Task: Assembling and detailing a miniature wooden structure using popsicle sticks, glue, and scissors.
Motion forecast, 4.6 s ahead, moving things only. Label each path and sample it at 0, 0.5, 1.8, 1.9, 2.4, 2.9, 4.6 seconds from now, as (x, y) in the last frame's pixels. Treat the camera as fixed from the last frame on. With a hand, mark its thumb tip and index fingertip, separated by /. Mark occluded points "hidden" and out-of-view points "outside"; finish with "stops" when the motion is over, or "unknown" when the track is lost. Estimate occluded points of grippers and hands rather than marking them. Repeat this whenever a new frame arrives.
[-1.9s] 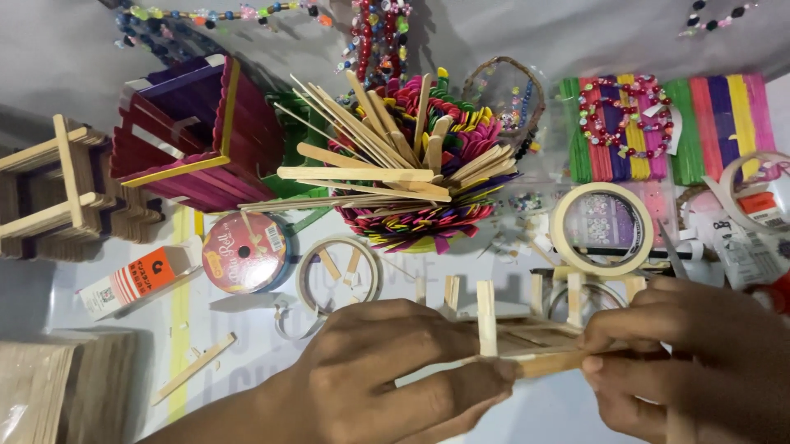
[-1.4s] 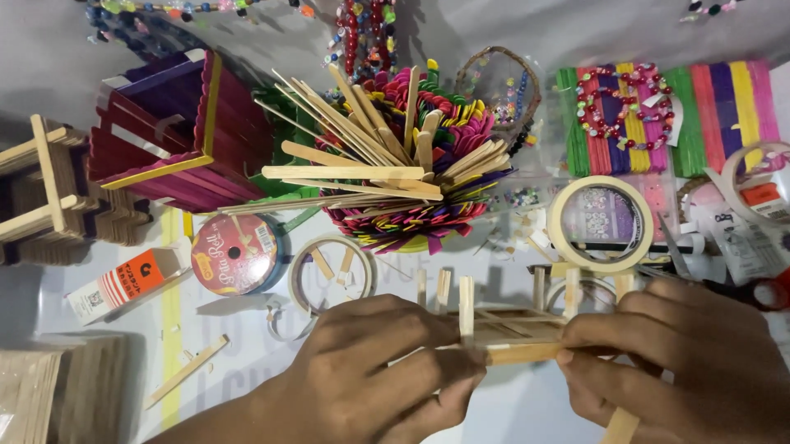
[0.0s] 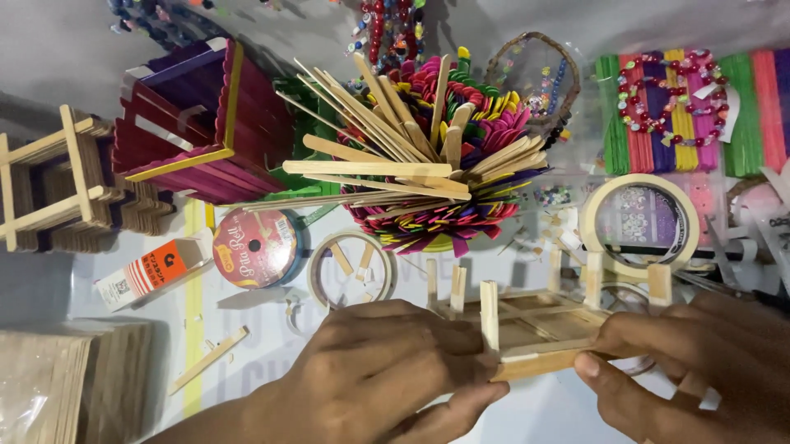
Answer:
miniature popsicle-stick frame with upright posts: (543, 323) (545, 323) (524, 338) (505, 339) (500, 332) stops
plain popsicle stick piece: (541, 363) (552, 365) (547, 354) (571, 365) outside (603, 384) (633, 289)
long plain popsicle stick: (688, 395) (691, 394) outside outside hidden hidden (646, 340)
black-handled scissors: (736, 279) (736, 279) (736, 279) (736, 279) (736, 279) (736, 279) outside
left hand: (507, 387)/(484, 371) (509, 381)/(514, 364) (469, 378)/(476, 315) (441, 382)/(444, 334) outside (542, 391)/(547, 390) (566, 335)/(561, 320)
right hand: (588, 374)/(600, 378) (586, 364)/(615, 395) (631, 382)/(616, 359) (655, 383)/(644, 371) (656, 442)/(634, 437) (641, 436)/(647, 363) (781, 424)/outside

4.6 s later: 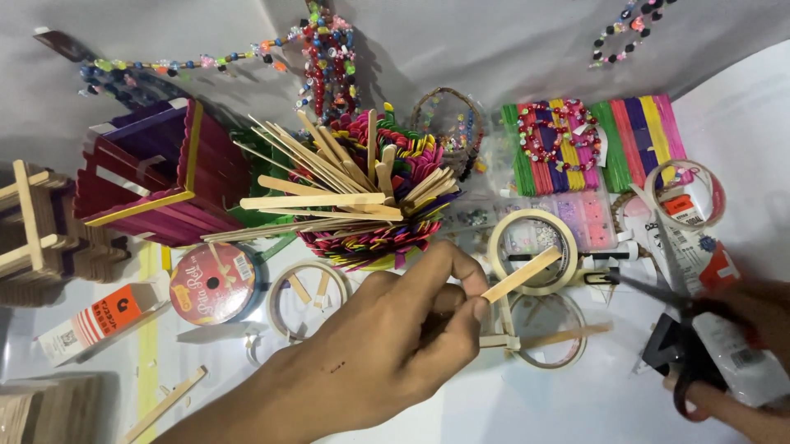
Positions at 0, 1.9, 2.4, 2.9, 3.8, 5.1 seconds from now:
plain popsicle stick piece: (518, 276) (552, 386) (533, 383) (482, 381) hidden (172, 377)
black-handled scissors: (685, 308) hidden hidden (644, 378) hidden hidden
left hand: (477, 317)/(474, 307) (575, 386)/(563, 392) (573, 381)/(566, 381) (525, 379)/(522, 376) (381, 418)/(384, 417) (199, 349)/(192, 334)

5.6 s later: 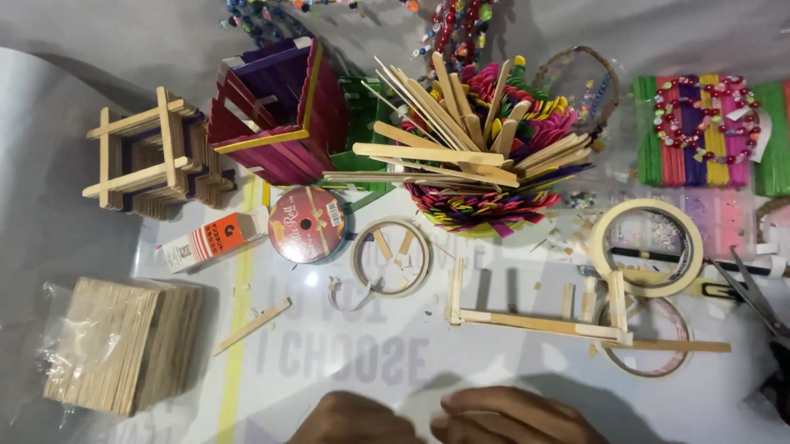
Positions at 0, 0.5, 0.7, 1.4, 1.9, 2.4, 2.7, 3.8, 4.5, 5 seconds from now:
miniature popsicle-stick frame with upright posts: (537, 317) (537, 317) (537, 317) (537, 317) (507, 304) (530, 339) (529, 339) (545, 279) stops
plain popsicle stick piece: hidden hidden hidden (379, 366) (407, 338) (415, 350) (414, 346) (427, 325) stops
small white glue bottle: hidden hidden (556, 441) (613, 331) (545, 320) (639, 365) (622, 380) (666, 294) (623, 300) (623, 315)
left hand: outside outside (413, 404)/(375, 409) (446, 364)/(376, 341) (463, 337)/(409, 311) (448, 311)/(425, 322) (453, 317)/(426, 326) (477, 295)/(441, 299) (481, 287)/(445, 292) (484, 287)/(448, 290)
right hand: (470, 440)/(442, 415) outside/(498, 440) outside/(529, 434) (603, 349)/(595, 300) (550, 345)/(535, 296) (634, 378)/(621, 365) (637, 392)/(606, 356) (649, 294)/(620, 271) (594, 327)/(584, 276) (583, 352)/(578, 294)

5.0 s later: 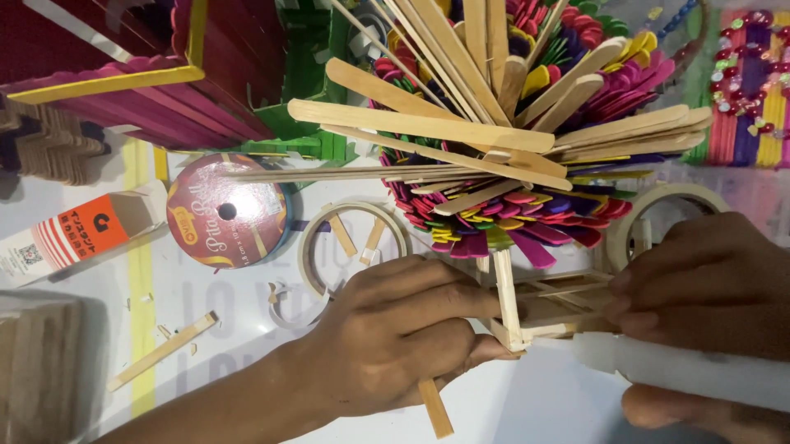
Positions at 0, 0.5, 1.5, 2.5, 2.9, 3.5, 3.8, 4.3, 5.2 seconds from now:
miniature popsicle-stick frame with upright posts: (573, 303) (576, 306) (598, 310) (600, 307) (623, 305) (654, 330) stops
plain popsicle stick piece: (434, 407) (436, 407) (430, 396) (431, 402) (427, 402) outside outside outside (618, 428)
small white glue bottle: (685, 366) (697, 369) (742, 367) (734, 364) (736, 379) (729, 427) outside (603, 433) (596, 422)
left hand: (516, 351)/(456, 345) (518, 350)/(451, 348) (523, 359)/(429, 350) (519, 357)/(432, 353) (519, 365)/(425, 356) (408, 395)/(387, 433) outside/(413, 416) outside outside
right hand: (622, 407)/(619, 328) (659, 413)/(655, 323) (749, 426)/(731, 322) (701, 409)/(709, 322) (735, 372)/(717, 345) outside outside/(701, 424) (585, 443)/(599, 405) outside

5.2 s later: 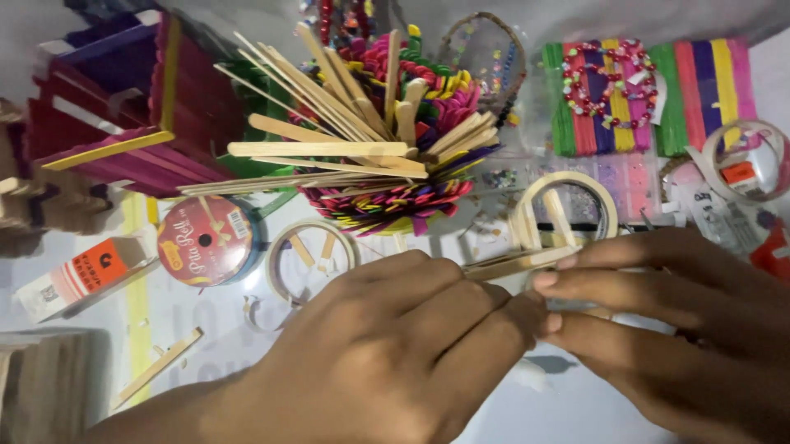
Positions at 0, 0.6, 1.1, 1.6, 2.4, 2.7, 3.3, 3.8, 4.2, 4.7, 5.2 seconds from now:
miniature popsicle-stick frame with upright posts: (500, 259) (476, 264) (458, 266) (460, 272) (461, 272) (462, 271) (462, 271) stops
plain popsicle stick piece: (448, 314) (466, 283) (439, 289) (458, 296) (437, 289) (436, 288) (436, 287) (432, 290) (432, 291) (441, 284) (439, 280)
left hand: (520, 335)/(528, 316) (419, 295)/(392, 298) (399, 322)/(359, 279) (383, 311)/(374, 274) (394, 293)/(388, 277) (398, 296)/(388, 279) (399, 297)/(386, 281) (401, 301)/(383, 279) (396, 301)/(375, 282) (371, 291)/(400, 283) (388, 292)/(397, 285)
right hand: (554, 325)/(544, 323) (510, 303)/(509, 276) (469, 292)/(467, 271) (489, 299)/(478, 272) (482, 300)/(470, 276) (480, 299)/(469, 274) (480, 299)/(467, 276) (478, 297)/(467, 275) (485, 301)/(469, 278) (496, 306)/(472, 272) (485, 308)/(464, 266)

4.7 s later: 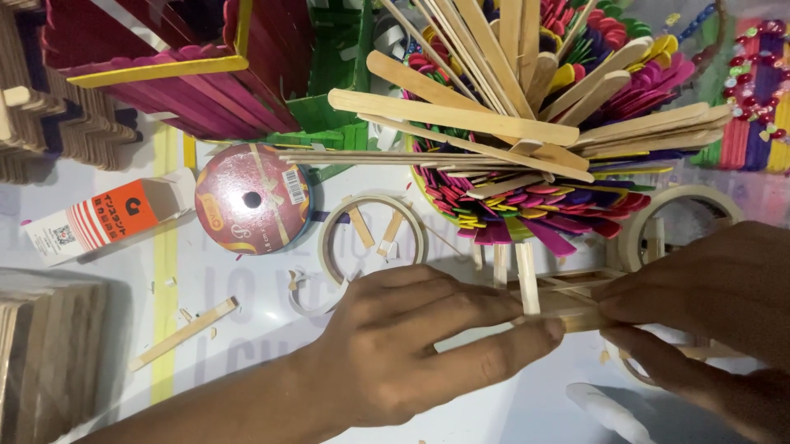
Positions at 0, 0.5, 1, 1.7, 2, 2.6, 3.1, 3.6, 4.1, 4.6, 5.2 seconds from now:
miniature popsicle-stick frame with upright posts: (590, 298) (597, 297) (614, 302) (623, 298) (630, 296) (645, 303) (663, 308) (664, 311) (631, 311) (614, 306) (612, 302)
plain popsicle stick piece: (576, 322) (578, 319) (587, 326) (601, 325) (612, 321) (616, 328) (644, 327) (649, 332) (575, 333) (594, 330) (587, 323)
left hand: (514, 333)/(551, 328) (532, 337)/(545, 329) (536, 353)/(550, 336) (590, 344)/(563, 357) (609, 339)/(585, 338) (596, 342)/(587, 348) (593, 333)/(576, 341) (592, 337)/(583, 346) (599, 333)/(588, 347) (534, 333)/(559, 334) (546, 339)/(542, 346)
right hand: (616, 348)/(595, 302) (612, 353)/(593, 297) (642, 356)/(617, 324) (634, 350)/(629, 331) (627, 319)/(642, 343) (637, 315)/(638, 331) unknown

